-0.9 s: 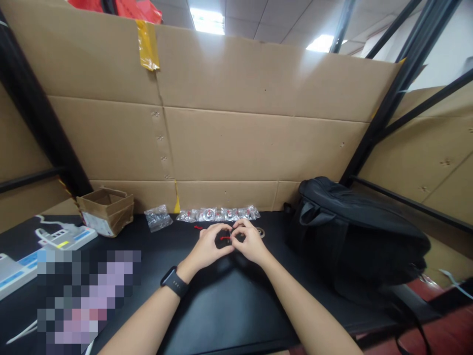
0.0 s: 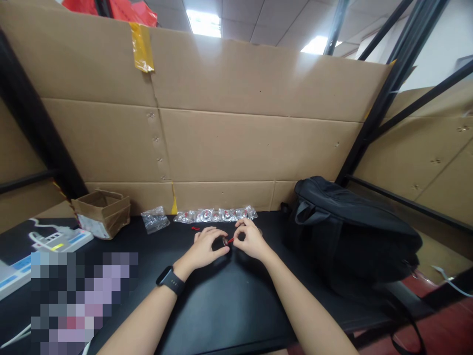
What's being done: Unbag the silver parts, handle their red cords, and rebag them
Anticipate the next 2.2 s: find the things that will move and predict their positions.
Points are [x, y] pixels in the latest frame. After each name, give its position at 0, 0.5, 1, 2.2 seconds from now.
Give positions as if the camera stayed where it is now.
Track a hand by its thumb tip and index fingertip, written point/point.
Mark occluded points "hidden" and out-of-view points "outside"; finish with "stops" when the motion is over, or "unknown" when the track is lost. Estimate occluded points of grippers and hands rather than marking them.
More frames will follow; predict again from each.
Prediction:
round silver part: [255, 232] [255, 232] [254, 234] [225, 229]
short red cord: [195, 229] [196, 229] [198, 229] [221, 231]
left hand: [227, 249]/[228, 237] [195, 230]/[198, 230] [198, 228]/[197, 231] [226, 233]/[227, 233]
right hand: [235, 240]/[235, 241] [254, 238]/[247, 224] [257, 240]/[252, 229] [225, 241]/[229, 228]

